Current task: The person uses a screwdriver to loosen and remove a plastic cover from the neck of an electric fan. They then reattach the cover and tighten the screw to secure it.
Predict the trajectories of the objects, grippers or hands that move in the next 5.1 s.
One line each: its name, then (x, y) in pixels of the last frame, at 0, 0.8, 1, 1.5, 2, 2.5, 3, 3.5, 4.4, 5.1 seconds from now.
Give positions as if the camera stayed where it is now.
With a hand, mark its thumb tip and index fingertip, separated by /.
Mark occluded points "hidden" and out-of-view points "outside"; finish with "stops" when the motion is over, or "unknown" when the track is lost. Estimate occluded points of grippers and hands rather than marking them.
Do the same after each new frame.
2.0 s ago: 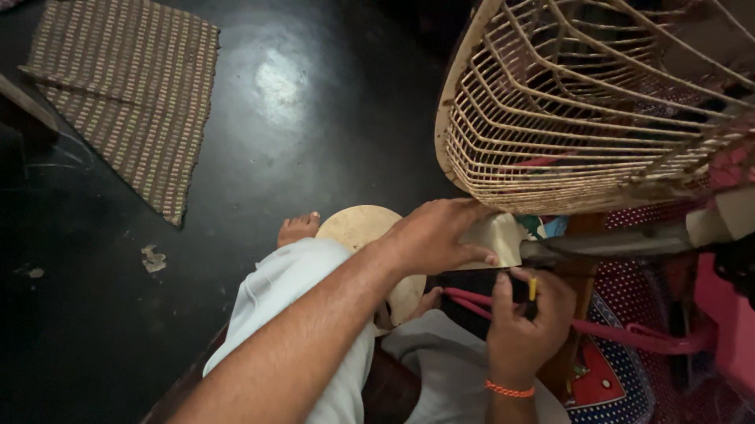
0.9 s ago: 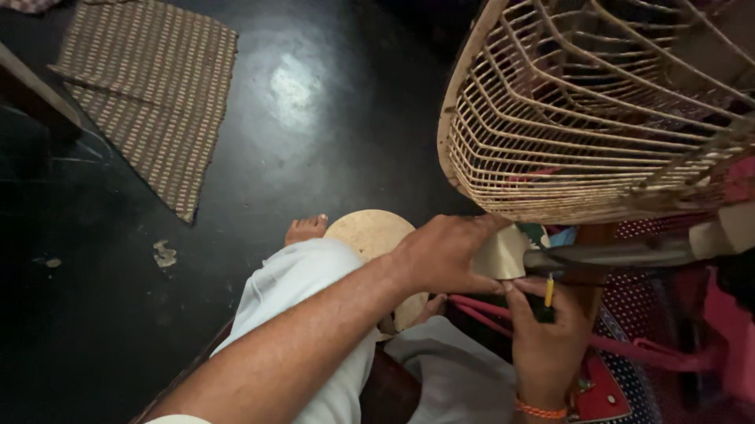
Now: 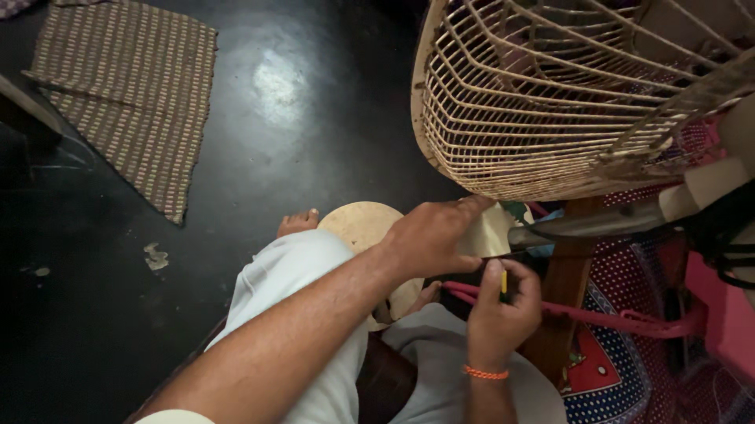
cream plastic fan cover: (484, 233) (472, 235) (470, 232) (465, 235) stops
small yellow and black screwdriver: (504, 286) (507, 289) (521, 285) (513, 271) (520, 266) (513, 262) (523, 279) (527, 276) (530, 275) (506, 292)
left hand: (477, 262)/(488, 194) (473, 260)/(488, 197) (475, 260)/(487, 192) (489, 217)/(496, 194) (495, 217)/(495, 192) (488, 217)/(493, 197) (490, 213)/(495, 204) (489, 223)/(489, 199) (496, 229)/(498, 199) (494, 220)/(497, 199)
right hand: (496, 263)/(499, 263) (490, 265)/(505, 262) (491, 265)/(518, 264) (485, 260)/(519, 249) (485, 258)/(519, 243) (482, 258)/(514, 241) (486, 262)/(505, 260) (489, 263)/(502, 260) (493, 265)/(508, 260) (491, 263)/(498, 266)

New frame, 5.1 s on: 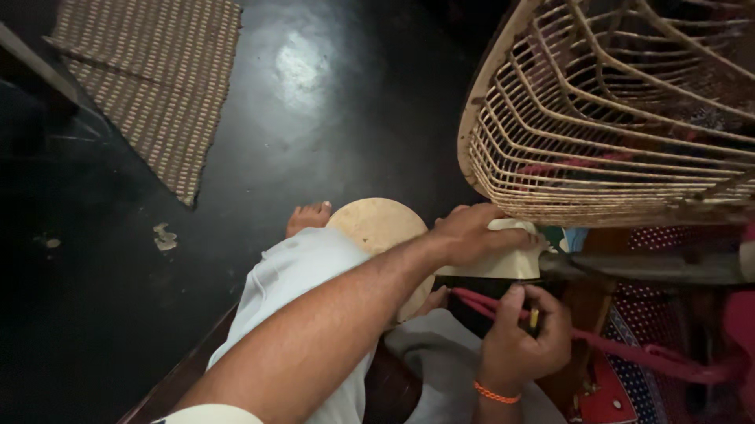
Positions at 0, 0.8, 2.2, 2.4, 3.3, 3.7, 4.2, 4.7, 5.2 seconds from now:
cream plastic fan cover: (495, 257) (494, 266) (492, 260) (493, 261) (485, 258) (485, 250) (493, 253) (486, 246) (479, 248)
small yellow and black screwdriver: (533, 320) (565, 316) (559, 305) (557, 306) (550, 309) (558, 322) (539, 316) stops
left hand: (528, 242)/(532, 218) (532, 260)/(535, 219) (535, 249)/(541, 215) (532, 249)/(538, 211) (515, 240)/(524, 201) (513, 229)/(523, 206) (522, 232)/(517, 200) (523, 232)/(527, 202) (520, 238)/(522, 199)
right hand: (520, 287)/(527, 291) (520, 295)/(548, 293) (513, 289)/(552, 279) (512, 289)/(552, 280) (503, 295)/(560, 286) (506, 296)/(553, 301) (511, 291)/(523, 290) (510, 288)/(522, 287) (509, 293)/(517, 293)

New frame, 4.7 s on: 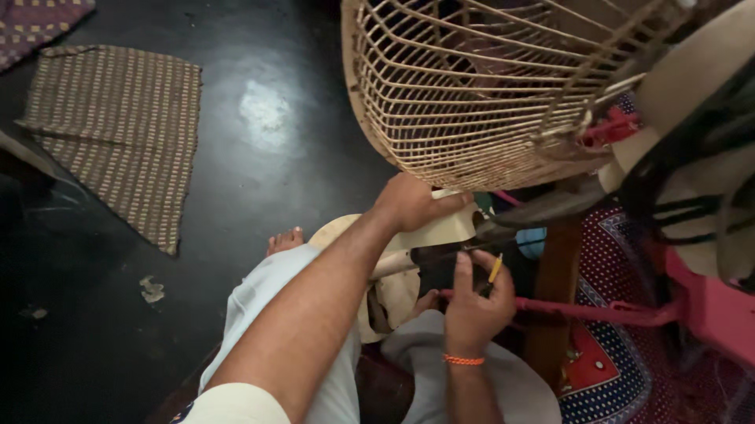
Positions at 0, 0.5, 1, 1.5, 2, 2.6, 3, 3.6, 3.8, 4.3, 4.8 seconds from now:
cream plastic fan cover: (439, 224) (433, 226) (434, 230) (431, 225) (428, 222) (427, 227) (393, 191) (411, 194) (423, 197) (436, 214) (432, 215)
small yellow and black screwdriver: (493, 272) (491, 275) (493, 272) (488, 274) (492, 272) (492, 276) (492, 275) (506, 288) (519, 298) (526, 291) (519, 289)
left hand: (467, 204)/(467, 180) (464, 210)/(463, 178) (463, 203)/(463, 179) (452, 203)/(456, 184) (449, 198)/(456, 179) (442, 209)/(443, 180) (403, 151)/(400, 149) (423, 151)/(419, 150) (442, 152)/(434, 153) (461, 178)/(463, 176) (459, 176)/(456, 178)
right hand: (464, 256)/(475, 253) (465, 261)/(472, 260) (466, 261)/(472, 265) (461, 264)/(468, 266) (465, 265)/(472, 266) (463, 268)/(469, 270) (463, 266)/(470, 267) (482, 274)/(488, 275) (494, 280)/(501, 283) (493, 283)/(504, 280) (488, 279)/(496, 275)

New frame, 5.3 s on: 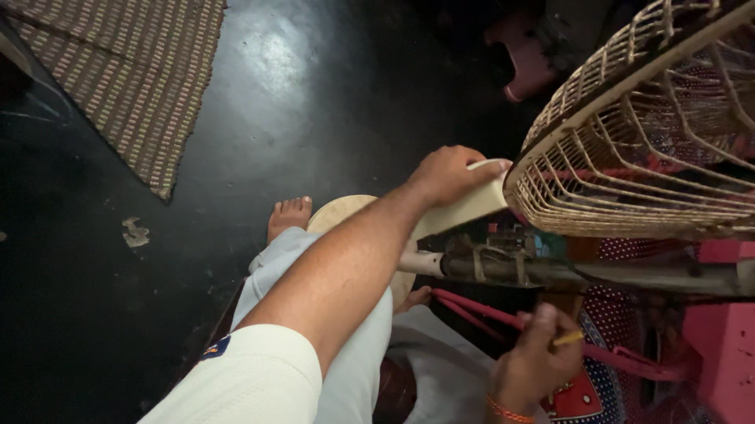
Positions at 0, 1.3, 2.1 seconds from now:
cream plastic fan cover: (464, 203) (515, 325) (524, 329)
left hand: (505, 166)/(486, 171) (530, 290)/(509, 265) (510, 217)/(512, 208)
right hand: (550, 307)/(544, 310) (494, 326)/(566, 332) (534, 331)/(570, 340)

